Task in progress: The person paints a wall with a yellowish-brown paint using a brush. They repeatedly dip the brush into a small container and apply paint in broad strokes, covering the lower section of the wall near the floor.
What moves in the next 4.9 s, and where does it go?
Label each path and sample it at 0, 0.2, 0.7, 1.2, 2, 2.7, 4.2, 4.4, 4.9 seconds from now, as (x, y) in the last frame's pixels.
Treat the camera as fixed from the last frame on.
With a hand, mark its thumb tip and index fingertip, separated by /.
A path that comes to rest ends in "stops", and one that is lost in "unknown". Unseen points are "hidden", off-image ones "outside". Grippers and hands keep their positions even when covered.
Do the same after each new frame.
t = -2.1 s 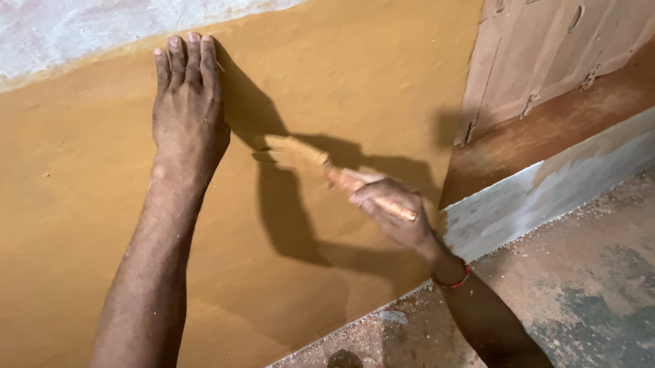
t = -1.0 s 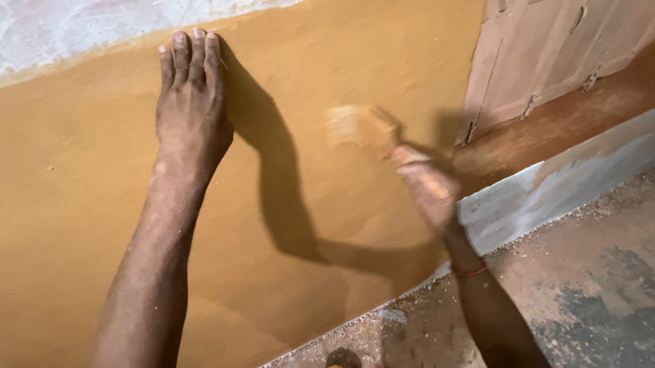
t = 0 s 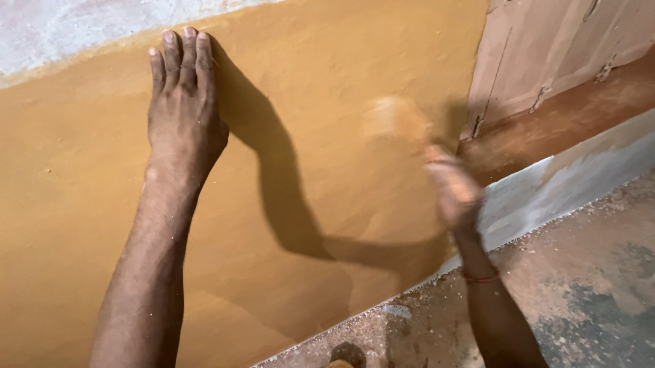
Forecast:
wide paintbrush with orange handle: (430, 145) (513, 132) (331, 202) (495, 118) (473, 136) (370, 184) outside outside outside
left hand: (200, 102)/(197, 35) (200, 108)/(194, 40) (196, 108)/(184, 38) (196, 114)/(182, 43) (190, 138)/(159, 60) (196, 245)/(155, 184) outside outside outside
right hand: (438, 171)/(431, 164) (507, 151)/(506, 144) (358, 228)/(352, 224) (495, 133)/(494, 123) (470, 159)/(467, 150) (374, 208)/(370, 201) outside outside outside

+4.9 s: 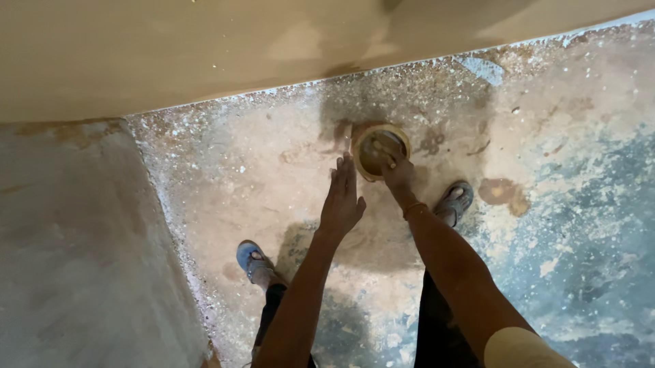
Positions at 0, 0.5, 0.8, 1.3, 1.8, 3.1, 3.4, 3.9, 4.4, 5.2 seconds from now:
wide paintbrush with orange handle: (387, 155) (382, 184) (387, 193) (400, 192) (426, 151) outside hidden outside outside outside
left hand: (361, 199)/(350, 160) (361, 199)/(351, 160) (363, 199)/(357, 160) (369, 202)/(364, 161) (382, 154)/(373, 102) unknown
right hand: (383, 159)/(388, 148) (379, 199)/(382, 188) (391, 205)/(392, 197) (415, 194)/(413, 195) (455, 177)/(441, 161) outside unknown

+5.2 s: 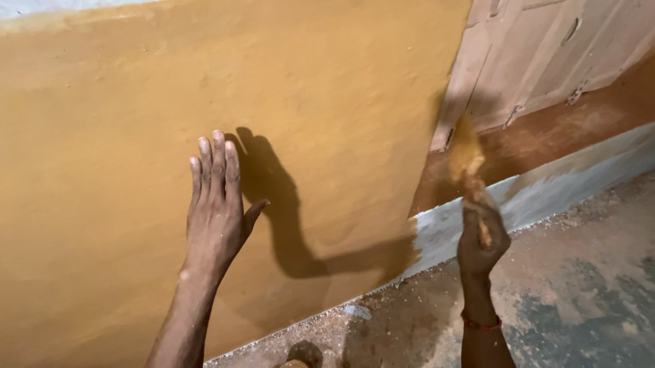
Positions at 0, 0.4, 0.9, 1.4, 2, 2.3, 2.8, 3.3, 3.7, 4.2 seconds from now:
wide paintbrush with orange handle: (472, 179) (375, 199) (478, 155) (346, 152) (540, 48) (357, 101) (533, 61) (309, 146) (457, 108) (284, 127)
left hand: (263, 202)/(226, 144) (256, 201)/(219, 146) (230, 187)/(190, 128) (215, 147)/(178, 75) (138, 106)/(128, 28) (131, 101)/(132, 13) (116, 83)/(115, 3) (112, 93)/(115, 4) (91, 101)/(91, 13) (66, 89)/outside
right hand: (468, 209)/(465, 200) (385, 230)/(378, 228) (483, 177)/(483, 168) (383, 182)/(378, 171) (536, 69)/(531, 62) (402, 154)/(381, 144) (533, 92)/(527, 86) (352, 188)/(346, 185) (467, 141)/(465, 138) (314, 177)/(303, 175)

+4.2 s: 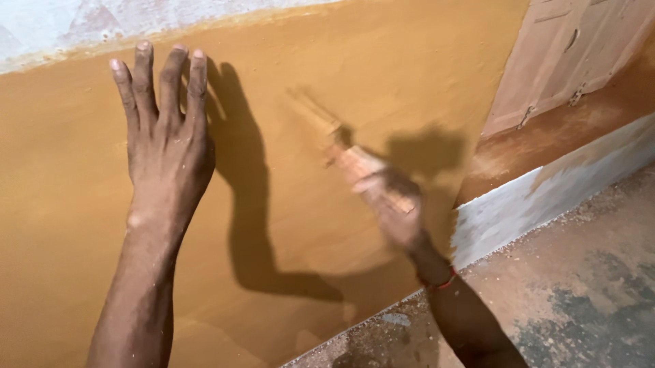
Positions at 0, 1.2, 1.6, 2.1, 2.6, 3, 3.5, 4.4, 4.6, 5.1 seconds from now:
wide paintbrush with orange handle: (343, 148) (307, 182) (428, 140) (375, 188) (414, 189) (390, 181) (389, 168) (311, 160) (432, 132) (222, 202)
left hand: (171, 125)/(192, 55) (164, 158)/(183, 91) (187, 182)/(170, 117) (194, 173)/(196, 106) (187, 174)/(176, 112) (166, 170)/(148, 109) (64, 155)/(35, 97) outside outside (10, 143)/outside
right hand: (370, 190)/(362, 189) (344, 221)/(337, 220) (447, 175)/(444, 172) (394, 211)/(393, 205) (430, 212)/(427, 212) (402, 206)/(392, 201) (404, 203)/(400, 198) (351, 196)/(337, 190) (436, 165)/(431, 165) (263, 240)/(254, 242)

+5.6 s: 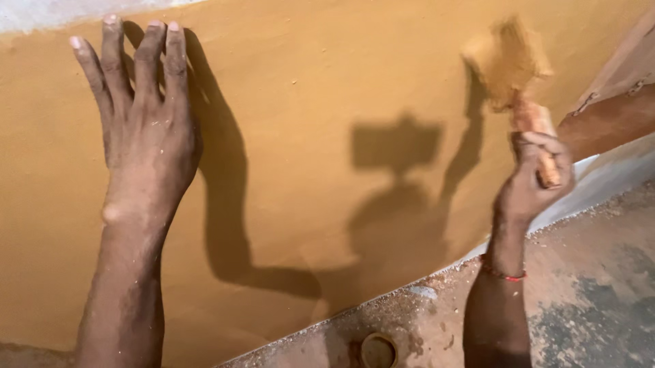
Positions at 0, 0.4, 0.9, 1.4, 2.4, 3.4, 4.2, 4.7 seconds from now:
wide paintbrush with orange handle: (522, 102) (402, 151) (449, 146) (346, 195) (263, 209) (146, 209) (129, 192) (338, 168)
left hand: (152, 108)/(167, 23) (134, 105)/(140, 24) (105, 124)/(108, 53) (115, 115)/(123, 48) (26, 106)/(30, 39) outside outside outside
right hand: (530, 140)/(530, 138) (414, 188)/(406, 177) (458, 179)/(458, 180) (359, 226)/(352, 223) (297, 247)/(291, 247) (208, 243)/(197, 242) (167, 250)/(159, 248) (355, 208)/(355, 208)

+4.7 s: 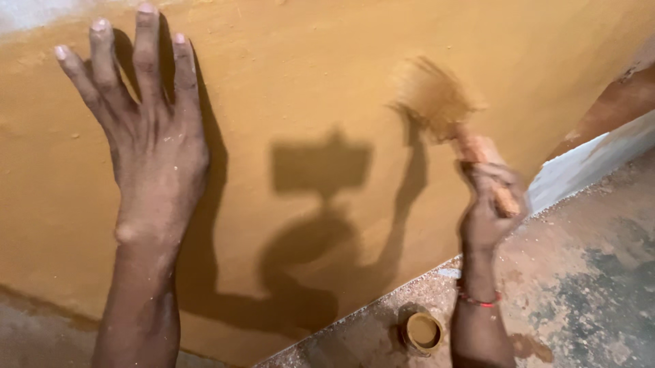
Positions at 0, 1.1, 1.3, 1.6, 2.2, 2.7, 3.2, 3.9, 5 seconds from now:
wide paintbrush with orange handle: (464, 136) (476, 165) (403, 185) (319, 240) (413, 210) (436, 212) (426, 186) (431, 191) (398, 179)
left hand: (158, 112)/(179, 30) (209, 181)/(184, 127) (233, 196)/(210, 141) (246, 183)/(222, 130) (260, 200)/(239, 150) (249, 205)/(221, 155) (239, 222)/(207, 177) (198, 220)/(138, 183) (132, 237)/(55, 201)
right hand: (480, 170)/(481, 169) (483, 197)/(484, 195) (406, 217)/(409, 216) (350, 275)/(346, 272) (421, 236)/(424, 247) (446, 239)/(442, 235) (436, 212)/(432, 208) (442, 221)/(437, 216) (406, 211)/(402, 207)

